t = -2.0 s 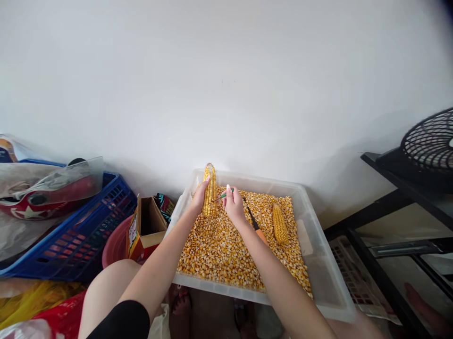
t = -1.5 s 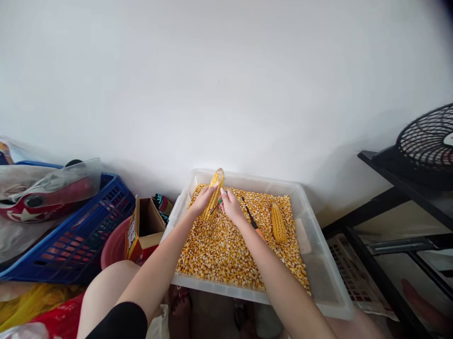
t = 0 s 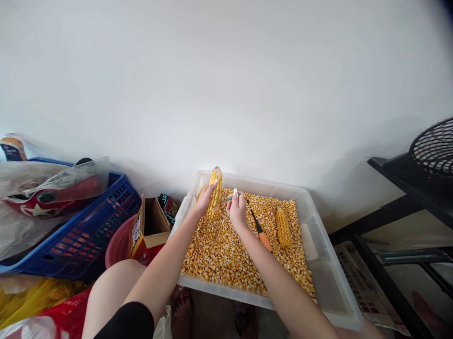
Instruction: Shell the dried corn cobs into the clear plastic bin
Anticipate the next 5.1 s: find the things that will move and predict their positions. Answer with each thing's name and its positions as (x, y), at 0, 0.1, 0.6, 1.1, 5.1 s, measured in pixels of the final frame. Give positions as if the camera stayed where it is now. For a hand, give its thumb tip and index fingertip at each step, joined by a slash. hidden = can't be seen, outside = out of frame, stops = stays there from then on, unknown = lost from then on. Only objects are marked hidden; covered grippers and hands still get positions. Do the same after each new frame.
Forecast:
small green-handled screwdriver: (230, 198) (230, 198) (231, 198) (228, 199) (239, 207)
right hand: (236, 192)/(232, 198) (238, 191)/(233, 198) (238, 187)/(234, 197) (235, 188)/(231, 196) (229, 202)/(230, 211)

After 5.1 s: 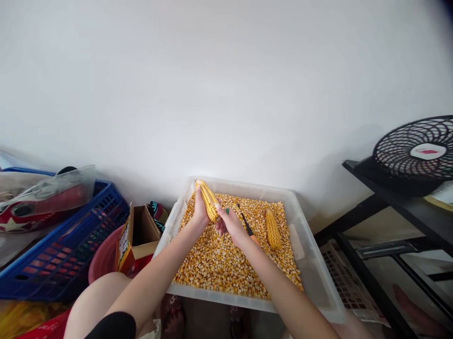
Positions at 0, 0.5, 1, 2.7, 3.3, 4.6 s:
partly shelled corn cob: (209, 201) (210, 204) (220, 190) (222, 192) (220, 193) hidden
small green-handled screwdriver: (227, 212) (230, 214) (238, 203) (241, 208) (240, 207) (245, 201)
right hand: (218, 207)/(219, 216) (222, 211)/(227, 217) (234, 200)/(231, 205) (231, 204)/(238, 209) (232, 202)/(237, 208) (248, 197)/(243, 203)

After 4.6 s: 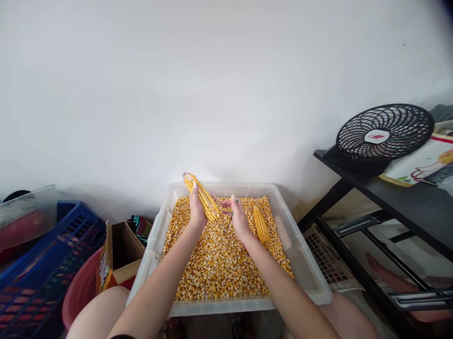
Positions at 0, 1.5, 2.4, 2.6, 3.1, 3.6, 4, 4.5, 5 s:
partly shelled corn cob: hidden (198, 194) (200, 197) (200, 199) (209, 202) (209, 201) (213, 202) (215, 204) (218, 206)
small green-handled screwdriver: (229, 203) (221, 210) (218, 210) (225, 207) (224, 210) (224, 210) (225, 210) stops
right hand: (232, 199)/(228, 205) (223, 210)/(219, 211) (225, 205)/(220, 209) (227, 206)/(222, 209) (215, 210)/(215, 206) (215, 210)/(215, 206) (215, 211)/(216, 205) (218, 208)/(219, 208) (218, 207)/(223, 209)

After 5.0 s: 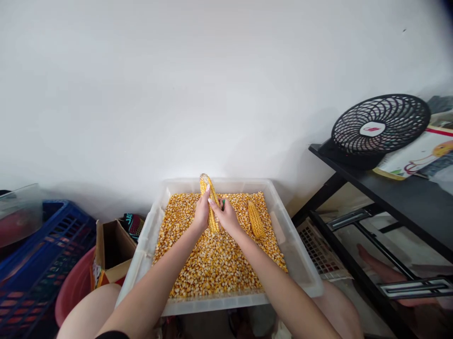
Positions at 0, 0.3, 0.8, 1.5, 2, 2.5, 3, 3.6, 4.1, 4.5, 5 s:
partly shelled corn cob: (212, 202) (211, 204) (213, 205) (215, 208) (215, 206) (216, 207) (217, 211) (221, 213) (222, 214) (220, 213) (214, 209)
small green-handled screwdriver: (222, 205) (222, 205) (224, 204) (226, 205) (223, 204) (227, 201) (228, 203) (231, 201) (229, 202) (227, 203) (225, 204)
right hand: (212, 204)/(217, 206) (213, 204)/(219, 210) (214, 205)/(221, 209) (218, 202)/(223, 209) (214, 204)/(221, 207) (222, 198)/(221, 204) (220, 201)/(223, 207) (223, 198)/(224, 204) unknown

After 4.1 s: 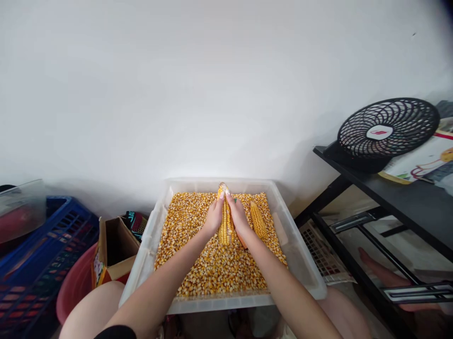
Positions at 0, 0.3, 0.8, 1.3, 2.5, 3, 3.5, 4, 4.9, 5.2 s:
partly shelled corn cob: (226, 214) (224, 213) (218, 209) (204, 200) (200, 202) (208, 199) (219, 207) (221, 210) (213, 218) (213, 220)
small green-handled screwdriver: (232, 202) (231, 203) (229, 203) (220, 210) (219, 213) (226, 206) (230, 209) (229, 212) (232, 204) (231, 205)
left hand: (223, 197)/(230, 201) (221, 194)/(228, 199) (216, 192)/(221, 199) (193, 185)/(206, 191) (185, 187)/(199, 188) (203, 184)/(209, 190) (226, 199)/(225, 202) (228, 203)/(224, 206) (222, 197)/(225, 203) (225, 201)/(224, 209)

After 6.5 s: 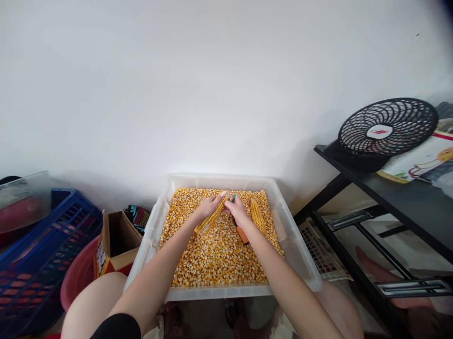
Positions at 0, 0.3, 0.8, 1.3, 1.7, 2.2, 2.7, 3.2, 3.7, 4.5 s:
right hand: (224, 202)/(231, 201) (226, 199)/(231, 198) (226, 200)/(232, 199) (226, 201)/(233, 200) (225, 202)/(232, 200) (224, 202)/(232, 201) (222, 202)/(229, 200) (223, 204)/(229, 202) (221, 204)/(227, 201) (219, 210)/(225, 206)

